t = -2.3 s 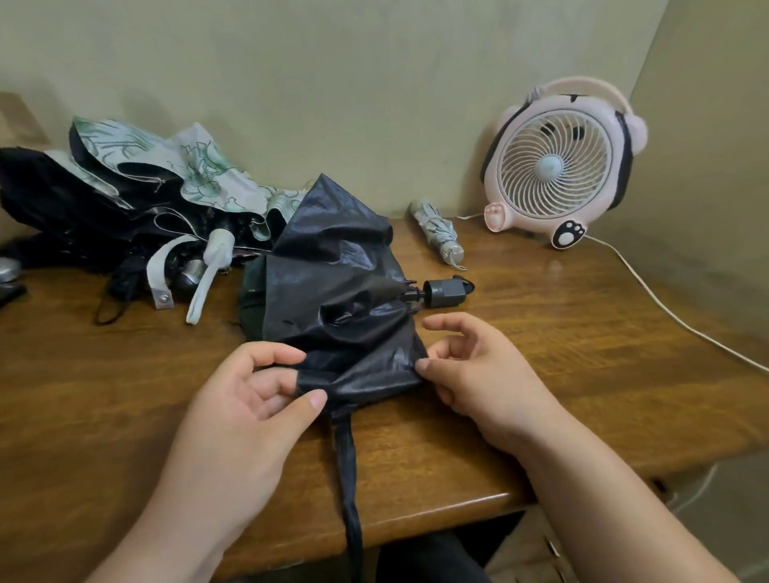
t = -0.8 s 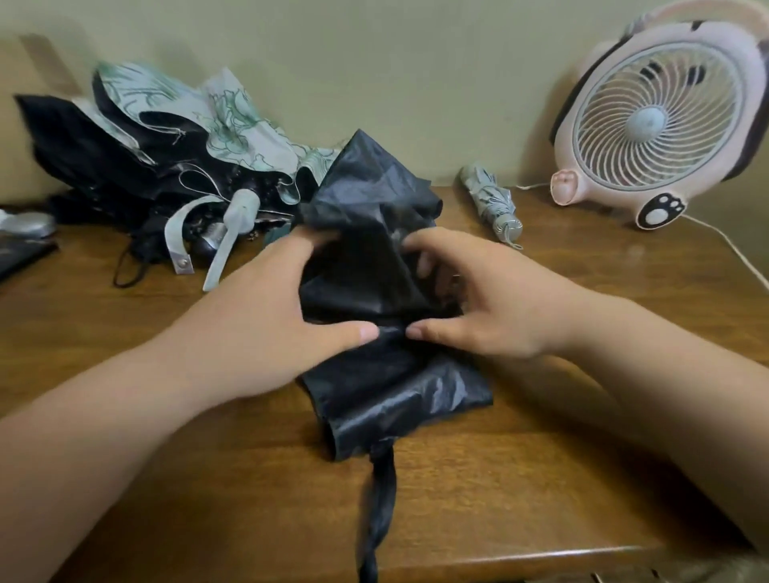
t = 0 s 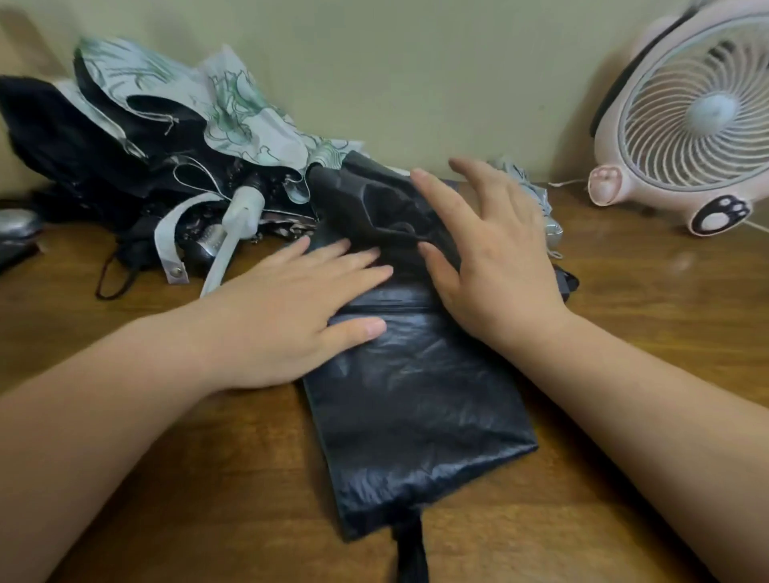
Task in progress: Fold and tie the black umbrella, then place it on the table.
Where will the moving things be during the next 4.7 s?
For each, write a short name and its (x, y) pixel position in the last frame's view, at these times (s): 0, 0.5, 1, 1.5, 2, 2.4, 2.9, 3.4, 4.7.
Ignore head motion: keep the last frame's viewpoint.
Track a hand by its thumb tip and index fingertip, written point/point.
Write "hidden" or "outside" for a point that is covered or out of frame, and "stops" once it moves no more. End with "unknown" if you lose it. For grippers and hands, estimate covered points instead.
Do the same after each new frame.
black folding umbrella: (406, 315) (387, 328) (375, 313) (372, 311) (378, 314) (371, 296) (378, 305) stops
left hand: (389, 319)/(396, 256) (382, 357)/(392, 260) (413, 452)/(428, 289) (391, 456)/(447, 316) (359, 537)/(438, 332) (369, 490)/(432, 317) (359, 263)/(319, 219) (387, 302)/(369, 243) (356, 470)/(327, 314)
right hand: (427, 241)/(423, 172) (373, 291)/(402, 228) (395, 308)/(409, 235) (360, 376)/(373, 285) (442, 369)/(443, 292) (356, 384)/(374, 262) (382, 351)/(406, 292) (367, 420)/(408, 291) (424, 295)/(428, 277)

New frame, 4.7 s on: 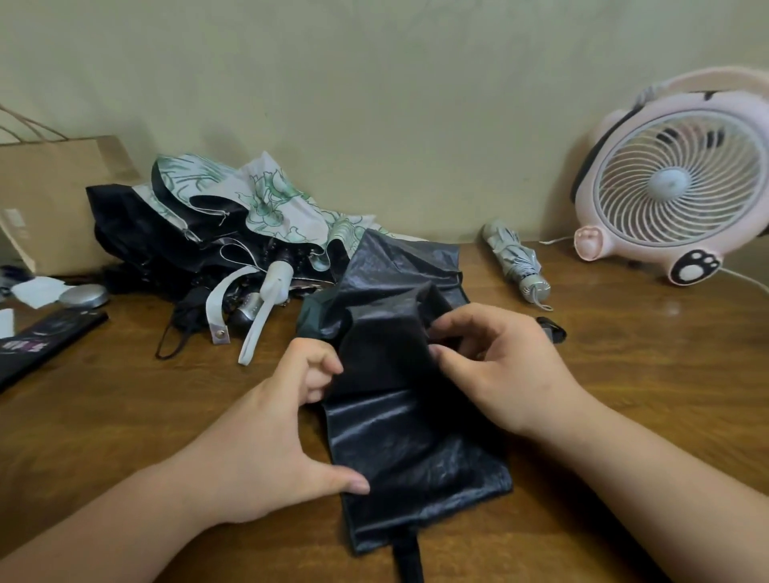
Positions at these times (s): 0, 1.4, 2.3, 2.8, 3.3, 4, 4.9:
black folding umbrella: (390, 355) (403, 363) (405, 364) stops
left hand: (374, 498)/(349, 367) (373, 514)/(393, 451) (407, 485)/(347, 485) (440, 455)/(427, 458) (452, 532)/(471, 398) (459, 460)/(492, 428) (481, 496)/(486, 395)
right hand: (427, 349)/(429, 333) (445, 441)/(447, 422) (466, 441)/(500, 464) (488, 454)/(517, 474) (489, 438)/(497, 455) (525, 483)/(529, 480) (521, 506)/(511, 480)

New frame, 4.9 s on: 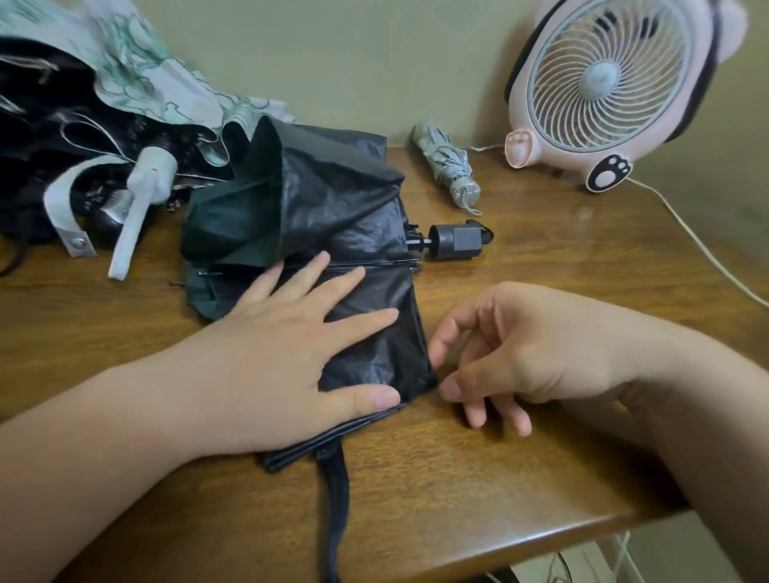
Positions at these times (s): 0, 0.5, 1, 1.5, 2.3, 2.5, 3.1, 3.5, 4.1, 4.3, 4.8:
black folding umbrella: (324, 262) (315, 269) (312, 262) (312, 263) (306, 258) (305, 261) (318, 258) (337, 243) (348, 233) (344, 241) (336, 252)
left hand: (404, 390)/(411, 293) (382, 385)/(389, 291) (383, 394)/(388, 286) (391, 385)/(380, 285) (360, 368)/(378, 293) (352, 393)/(367, 296) (327, 365)/(337, 270) (350, 170)/(291, 158) (333, 378)/(262, 260) (348, 384)/(327, 271) (308, 353)/(286, 307)
right hand: (444, 396)/(435, 373) (439, 381)/(441, 384) (434, 390)/(455, 391) (459, 427)/(498, 438) (379, 387)/(377, 352) (382, 387)/(382, 338) (367, 383)/(334, 272) (371, 382)/(337, 268) (386, 396)/(333, 289) (398, 405)/(335, 298) (429, 350)/(384, 330)

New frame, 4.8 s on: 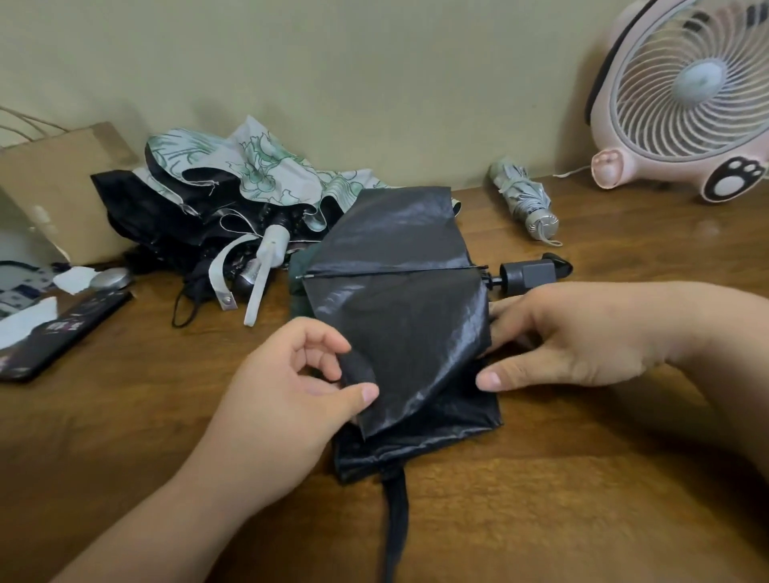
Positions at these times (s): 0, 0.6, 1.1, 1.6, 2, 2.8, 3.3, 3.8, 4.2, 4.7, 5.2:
black folding umbrella: (396, 301) (393, 300) (384, 302) (412, 304) (398, 295) (386, 304) stops
left hand: (377, 387)/(356, 349) (401, 426)/(390, 371) (364, 436)/(398, 399) (458, 360)/(415, 300) (464, 425)/(465, 314) (457, 454)/(459, 307) (441, 477)/(490, 322) (474, 424)/(486, 315) (484, 463)/(491, 333) (482, 448)/(477, 317) (480, 466)/(467, 307)
right hand: (482, 388)/(446, 368) (512, 375)/(479, 370) (485, 389)/(495, 403) (504, 400)/(474, 402) (505, 390)/(479, 397) (502, 388)/(492, 383) (487, 381)/(501, 397) (484, 387)/(472, 397) (489, 388)/(501, 398) (481, 393)/(474, 374) (477, 409)/(478, 421)

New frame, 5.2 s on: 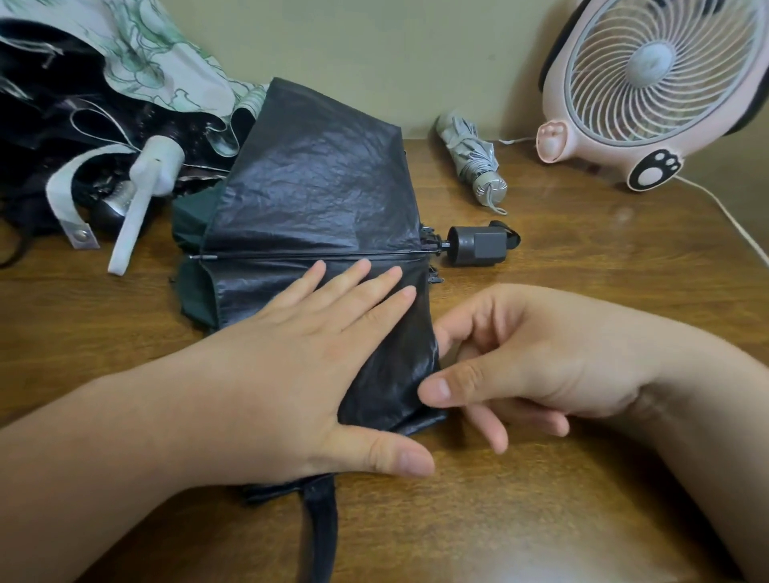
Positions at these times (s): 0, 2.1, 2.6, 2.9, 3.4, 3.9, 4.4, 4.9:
black folding umbrella: (322, 258) (308, 267) (278, 243) (297, 244) (316, 249) (312, 257) (326, 258) (351, 256)
left hand: (433, 470)/(421, 271) (432, 402)/(455, 300) unknown
right hand: (427, 396)/(422, 406) (368, 260)/(369, 189) (298, 295)/(302, 193) (291, 314)/(297, 220) (300, 392)/(320, 223) (296, 377)/(383, 283) (370, 374)/(372, 339) (440, 335)/(425, 348)

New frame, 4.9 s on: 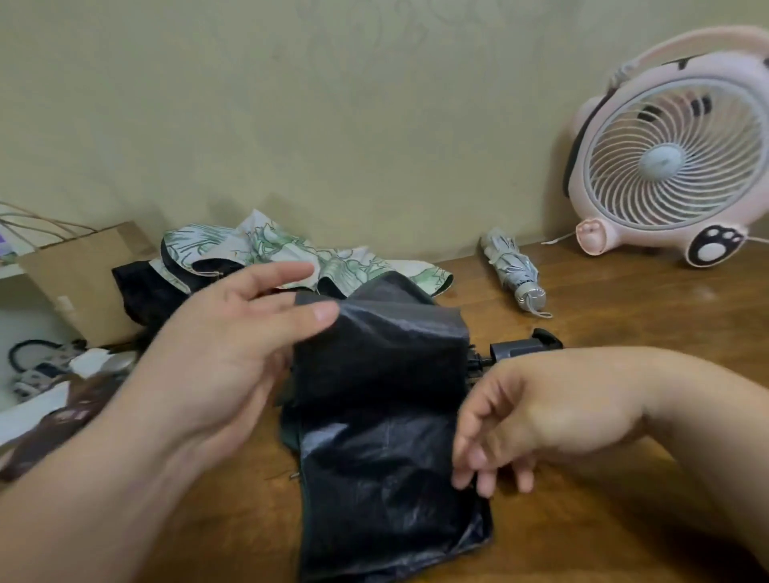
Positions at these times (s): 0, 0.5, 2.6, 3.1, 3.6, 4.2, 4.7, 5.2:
black folding umbrella: (382, 403) (380, 409) (356, 401) (376, 395) (380, 391) (375, 389) (374, 390) (378, 425)
left hand: (340, 316)/(323, 268) (374, 553)/(369, 527) outside/(399, 419) (375, 552)/(374, 449) (390, 521)/(369, 440) (345, 275)/(336, 287) (314, 340)/(313, 288) outside/(344, 449)
right hand: (472, 457)/(465, 469) (495, 462)/(492, 460) (352, 485)/(364, 385) (382, 474)/(435, 389) (388, 474)/(434, 396) (381, 464)/(443, 430) (397, 505)/(399, 374) (448, 414)/(477, 418)

